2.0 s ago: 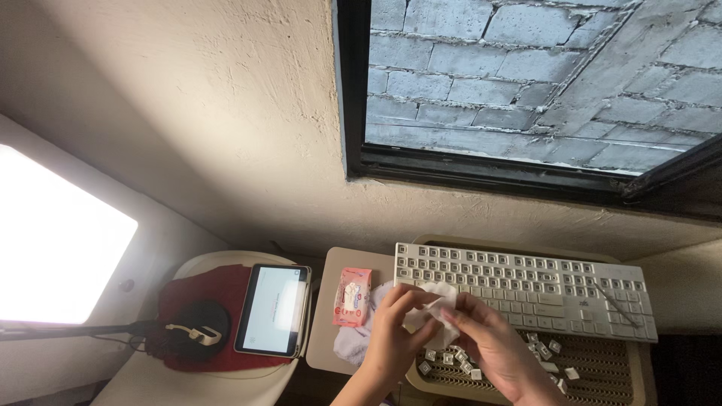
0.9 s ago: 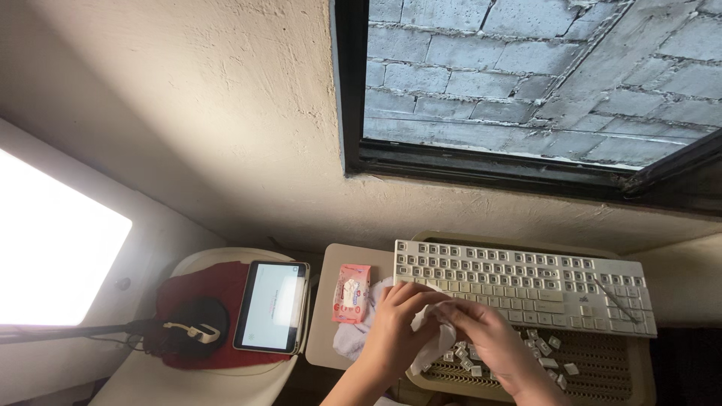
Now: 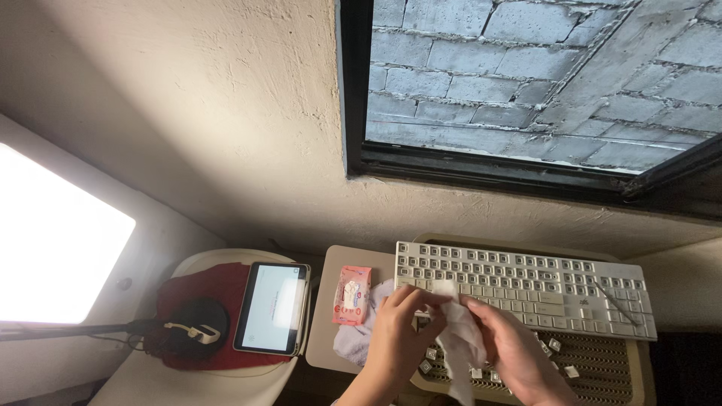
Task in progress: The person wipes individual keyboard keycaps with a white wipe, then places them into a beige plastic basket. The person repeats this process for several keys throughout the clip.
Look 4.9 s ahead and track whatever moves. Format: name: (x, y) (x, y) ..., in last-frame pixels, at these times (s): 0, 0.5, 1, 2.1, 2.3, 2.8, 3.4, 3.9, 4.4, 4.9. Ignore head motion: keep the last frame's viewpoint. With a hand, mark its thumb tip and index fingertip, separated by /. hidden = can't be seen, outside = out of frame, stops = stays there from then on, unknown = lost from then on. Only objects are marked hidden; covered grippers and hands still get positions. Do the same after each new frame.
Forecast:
white wipe: (458, 335) (453, 339) (452, 335) (446, 314) (447, 314) (449, 346) (447, 340) (451, 334) (449, 330) (469, 325)
left hand: (444, 320)/(443, 300) (445, 324)/(441, 303) (445, 331)/(442, 307) (439, 324)/(433, 301) (435, 317)/(433, 295) (421, 291)/(411, 276) (444, 331)/(437, 308) (445, 321)/(438, 305) (445, 329)/(439, 308) (468, 325)/(463, 313)
right hand: (478, 299)/(451, 312) (465, 309)/(449, 323) (462, 311)/(442, 323) (455, 309)/(441, 307) (455, 303)/(438, 302) (459, 304)/(438, 313) (461, 311)/(439, 319) (465, 305)/(441, 315) (459, 319)/(441, 320) (484, 309)/(454, 310)

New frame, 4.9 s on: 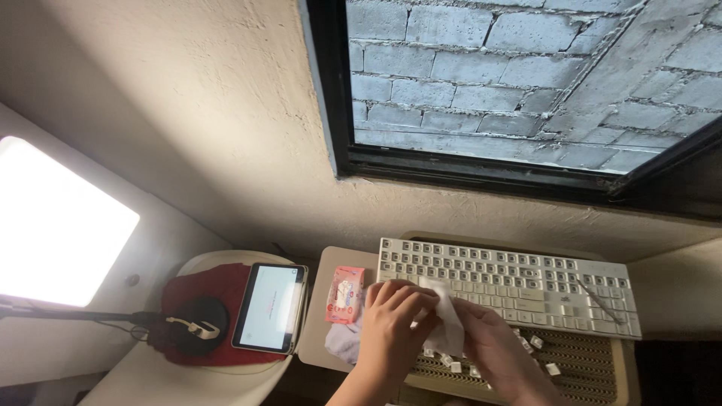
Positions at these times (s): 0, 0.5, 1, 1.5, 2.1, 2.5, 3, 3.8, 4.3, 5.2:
white wipe: (447, 320) (489, 328) (507, 331) (496, 335) (438, 325) (424, 329) (443, 329) (462, 344) (515, 339) (498, 348)
white keycap: hidden hidden hidden hidden hidden hidden (393, 292) (437, 310) (502, 341) hidden
left hand: (437, 316)/(432, 305) (495, 325)/(490, 317) (515, 342)/(506, 326) (504, 342)/(498, 321) (426, 328)/(418, 311) (409, 330)/(405, 303) (398, 305)/(393, 288) (442, 321)/(439, 314) (514, 354)/(500, 327) (501, 351)/(492, 330)
right hand: (460, 305)/(433, 307) (509, 303)/(484, 320) (518, 313)/(490, 324) (511, 318)/(485, 341) (442, 301)/(430, 335) (423, 307)/(418, 321) (451, 288)/(433, 304) (487, 329)/(482, 339) (536, 332)/(503, 320) (505, 336)/(484, 332)

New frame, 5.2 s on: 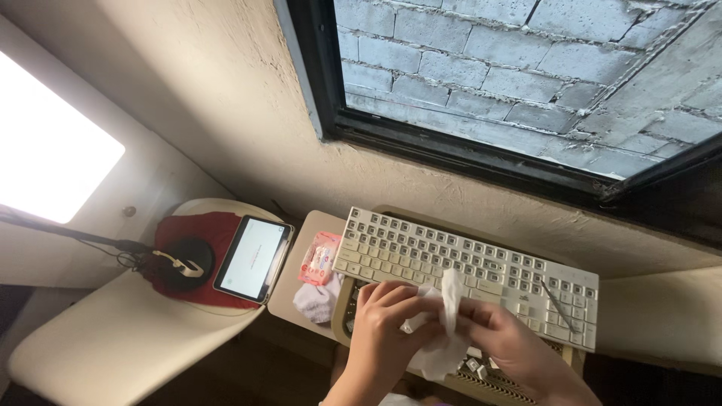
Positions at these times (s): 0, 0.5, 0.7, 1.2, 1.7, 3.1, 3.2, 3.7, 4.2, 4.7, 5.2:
white wipe: (447, 327) (411, 295) (400, 292) (387, 287) (399, 291) (468, 329) (463, 330) (438, 317) (403, 300) (380, 287) (397, 306)
left hand: (440, 327)/(435, 305) (392, 304)/(390, 273) (379, 291)/(376, 267) (366, 281)/(361, 261) (381, 283)/(375, 258) (468, 338)/(461, 312) (463, 337)/(456, 312) (436, 319)/(430, 298) (394, 297)/(391, 281) (367, 285)/(362, 270) (384, 303)/(378, 283)
right hand: (455, 316)/(438, 310) (416, 293)/(406, 294) (403, 278)/(394, 279) (392, 284)/(384, 283) (409, 281)/(394, 285) (477, 318)/(456, 313) (477, 319)/(457, 316) (453, 308)/(432, 297) (417, 287)/(398, 292) (383, 283)/(375, 296) (406, 301)/(395, 301)

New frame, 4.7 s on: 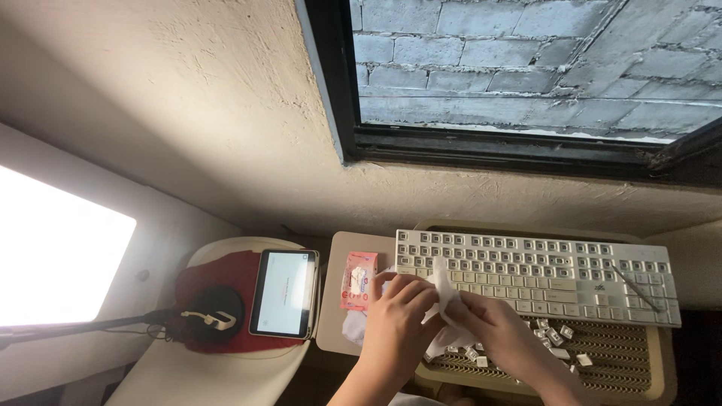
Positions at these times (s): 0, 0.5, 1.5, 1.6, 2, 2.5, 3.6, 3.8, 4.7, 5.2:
white wipe: (447, 310) (466, 324) (542, 334) (543, 338) (563, 346) (538, 335) (510, 337) (507, 335) (509, 339) (514, 342)
white keycap: hidden hidden hidden hidden (555, 328) hidden (506, 342) (505, 341) (508, 345) (506, 339)
left hand: (445, 318)/(437, 303) (469, 333)/(456, 313) (565, 350)/(547, 326) (565, 349)/(549, 324) (574, 344)/(550, 317) (551, 349)/(536, 322) (507, 360)/(502, 335) (506, 359)/(502, 334) (508, 359)/(505, 334) (514, 354)/(507, 331)
right hand: (451, 307)/(441, 320) (477, 319)/(460, 318) (558, 321)/(527, 322) (560, 322)/(530, 324) (577, 326)/(538, 300) (542, 320)/(521, 340) (510, 336)/(506, 347) (510, 334)/(509, 351) (509, 331)/(522, 358) (527, 335)/(505, 349)

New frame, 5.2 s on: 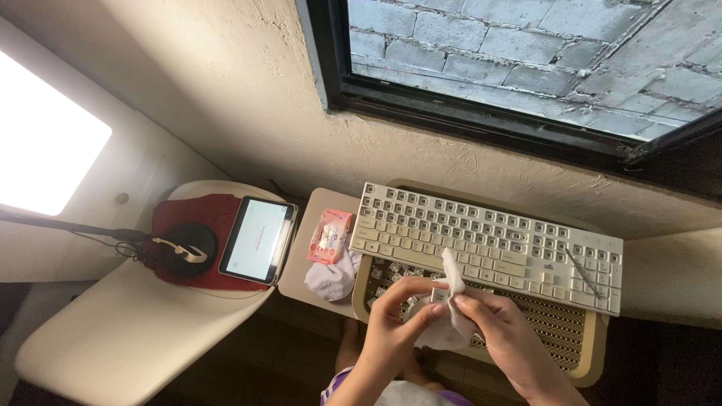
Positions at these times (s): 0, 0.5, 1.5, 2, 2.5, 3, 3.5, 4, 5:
white wipe: (452, 304) (450, 299) (449, 324) (469, 289) (545, 336) (537, 332) stops
white keycap: (439, 295) (446, 300) (452, 303) (458, 294) (464, 289) (468, 291) (422, 278) (381, 264) (464, 293)
thin metal tool: (583, 273) (583, 273) (583, 273) (583, 273) (583, 273) (575, 271) (570, 277) (565, 283) (553, 276)
left hand: (443, 310)/(443, 289) (447, 315)/(443, 287) (450, 311)/(443, 297) (454, 300)/(456, 289) (458, 286)/(471, 285) (459, 285)/(474, 284) (409, 276)/(427, 271) (371, 265)/(387, 255) (456, 292)/(472, 289)
right hand: (465, 300)/(443, 311) (455, 300)/(437, 299) (455, 290)/(446, 299) (462, 303)/(458, 303) (528, 335)/(532, 340) (554, 278)/(566, 273) (559, 268)/(566, 266) (582, 276)/(588, 279) (536, 283)/(533, 284)

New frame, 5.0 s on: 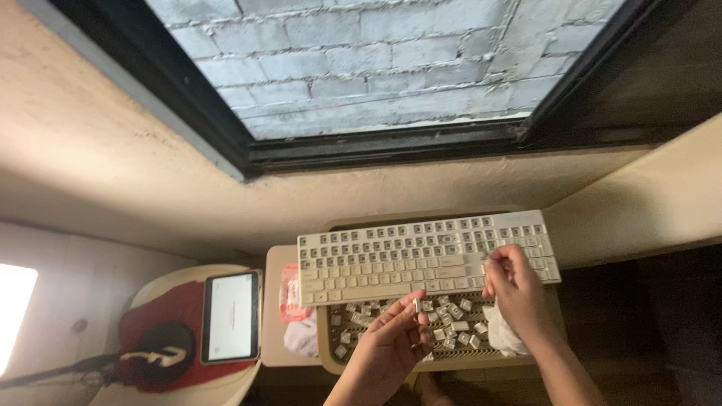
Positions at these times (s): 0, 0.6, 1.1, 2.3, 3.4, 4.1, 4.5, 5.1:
white keycap: (417, 304) (328, 312) (277, 307) (267, 303) (253, 266) (246, 244) (250, 249) (254, 248)
thin metal tool: (487, 258) (310, 280) (262, 281) (227, 306) (216, 255) (199, 222) (206, 226) (226, 230)
left hand: (409, 306)/(424, 297) (321, 311)/(335, 302) (266, 312)/(281, 293) (260, 302)/(265, 307) (244, 262)/(251, 269) (239, 240)/(243, 252) (243, 245)/(249, 251) (247, 246)/(253, 248)
right hand: (482, 266)/(482, 268) (324, 295)/(328, 294) (300, 288)/(309, 291) (274, 303)/(278, 304) (264, 269)/(264, 261) (253, 243)/(253, 241) (258, 251)/(255, 243) (279, 253)/(276, 242)

